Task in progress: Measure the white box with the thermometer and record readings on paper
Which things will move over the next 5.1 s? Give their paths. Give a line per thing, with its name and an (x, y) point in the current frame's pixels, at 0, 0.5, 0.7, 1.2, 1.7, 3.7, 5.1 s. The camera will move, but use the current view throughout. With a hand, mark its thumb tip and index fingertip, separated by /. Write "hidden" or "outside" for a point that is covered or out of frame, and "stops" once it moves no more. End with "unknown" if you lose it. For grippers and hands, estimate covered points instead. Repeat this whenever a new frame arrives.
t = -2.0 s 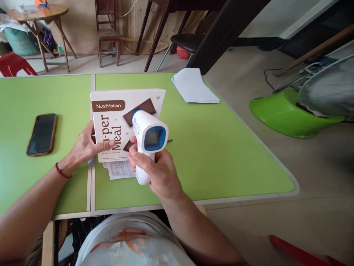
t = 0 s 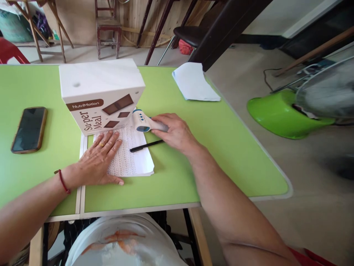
white and blue infrared thermometer: (148, 123) (140, 120) (141, 120) (140, 118) (145, 119) stops
black pen: (147, 146) (147, 146) (147, 146) (147, 146) (147, 146) (183, 139) (165, 153)
paper record sheets with writing: (127, 153) (121, 151) (121, 151) (120, 148) (119, 146) (118, 141) (116, 144)
left hand: (125, 185)/(123, 140) (120, 174)/(113, 139) (122, 175)/(115, 140) (120, 169)/(121, 142) (122, 174)/(125, 157) (107, 146)/(108, 151) (120, 164)/(123, 164)
right hand: (152, 129)/(148, 122) (146, 128)/(141, 119) (146, 128)/(141, 118) (145, 124)/(141, 116) (149, 130)/(148, 129) (159, 127)/(160, 123) (140, 149)/(145, 155)

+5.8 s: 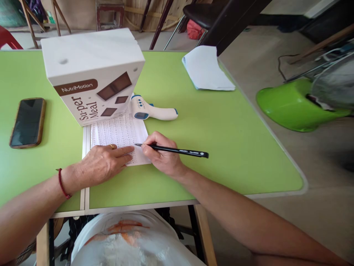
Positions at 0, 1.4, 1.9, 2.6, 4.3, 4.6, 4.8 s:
white NutriMotion box: (94, 78) (94, 78) (94, 78) (94, 78) (121, 114) (123, 117) (124, 117)
white and blue infrared thermometer: (152, 111) (152, 111) (152, 111) (152, 111) (152, 111) (163, 93) (169, 83)
black pen: (173, 149) (176, 149) (179, 149) (178, 151) (134, 170) stops
left hand: (124, 160)/(128, 159) (126, 162)/(129, 159) (126, 163)/(129, 159) (125, 162)/(128, 158) (109, 129)/(101, 112) (108, 133)/(101, 112) (107, 135)/(101, 112)
right hand: (144, 145)/(149, 151) (146, 144)/(151, 150) (148, 143)/(153, 150) (147, 144)/(152, 150) (157, 123)/(154, 110) unknown

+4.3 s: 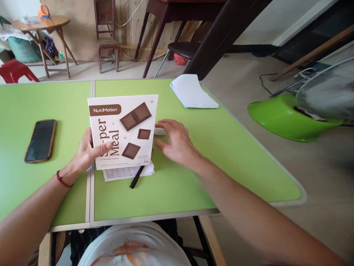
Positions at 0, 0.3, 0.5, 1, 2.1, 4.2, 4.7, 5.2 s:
white NutriMotion box: (123, 132) (124, 134) (125, 134) (125, 135) (124, 135) (103, 110) stops
white and blue infrared thermometer: (159, 131) (160, 115) (161, 107) (155, 151) (148, 151) (150, 131) stops
left hand: (112, 144)/(106, 130) (112, 148)/(105, 130) (111, 149)/(105, 130) (113, 151)/(108, 131) (114, 152)/(109, 134) unknown

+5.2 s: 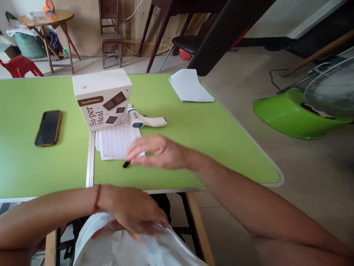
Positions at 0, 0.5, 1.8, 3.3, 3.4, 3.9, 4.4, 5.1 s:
black pen: (128, 162) (173, 133) (161, 147) (155, 146) (155, 146) (155, 146) (156, 144) (155, 143)
left hand: (158, 192)/(153, 187) (121, 149)/(123, 145) (128, 160)/(128, 149) (123, 155)/(128, 149) stops
right hand: (132, 166)/(128, 170) (151, 134)/(150, 136) (139, 146)/(143, 148) (139, 145)/(143, 150) (138, 145)/(143, 150) (139, 145)/(143, 150) stops

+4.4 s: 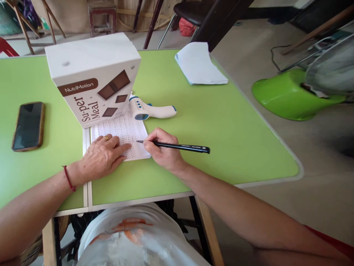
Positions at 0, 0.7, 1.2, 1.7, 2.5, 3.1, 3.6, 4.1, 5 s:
white NutriMotion box: (94, 81) (94, 81) (94, 81) (93, 83) (118, 111) (120, 118) (121, 118) (122, 118) (102, 90)
white and blue infrared thermometer: (150, 111) (150, 111) (150, 111) (150, 111) (178, 69) (158, 137) (152, 135) (152, 136) (205, 78)
black pen: (174, 146) (173, 146) (182, 147) (142, 148) (129, 166) stops
left hand: (123, 155)/(128, 146) (124, 155)/(128, 147) (124, 155)/(127, 149) (93, 114)/(77, 93) (110, 132)/(103, 115) (111, 139)/(104, 117) (111, 141)/(103, 114) (111, 143)/(105, 116) (98, 122)/(86, 99)
right hand: (145, 141)/(150, 146) (146, 142)/(150, 146) (150, 136)/(153, 139) (152, 134)/(143, 135) (164, 96)/(172, 85) (142, 154)/(138, 142) (133, 148)/(136, 151) (132, 149)/(133, 149) (171, 120)/(170, 113)

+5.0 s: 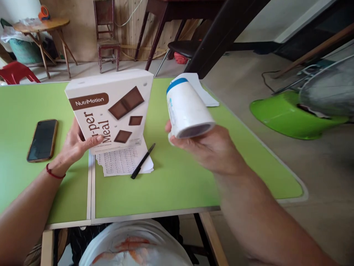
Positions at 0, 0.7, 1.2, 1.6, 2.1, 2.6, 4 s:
white and blue infrared thermometer: (187, 112) (148, 130) (152, 130) stops
black pen: (143, 161) (143, 161) (143, 161) (151, 163) (170, 155) (174, 165) (169, 164)
left hand: (106, 138)/(97, 119) (99, 132)/(93, 120) (114, 150)/(107, 145) (126, 173)/(124, 159) (127, 175)/(127, 162) (127, 173)/(134, 165) (127, 173)/(134, 164)
right hand: (167, 140)/(167, 134) (154, 133)/(146, 127) (157, 151)/(147, 151) (162, 146)/(158, 152) (139, 151)/(137, 149) (144, 159)/(147, 163) (143, 161)/(148, 165)

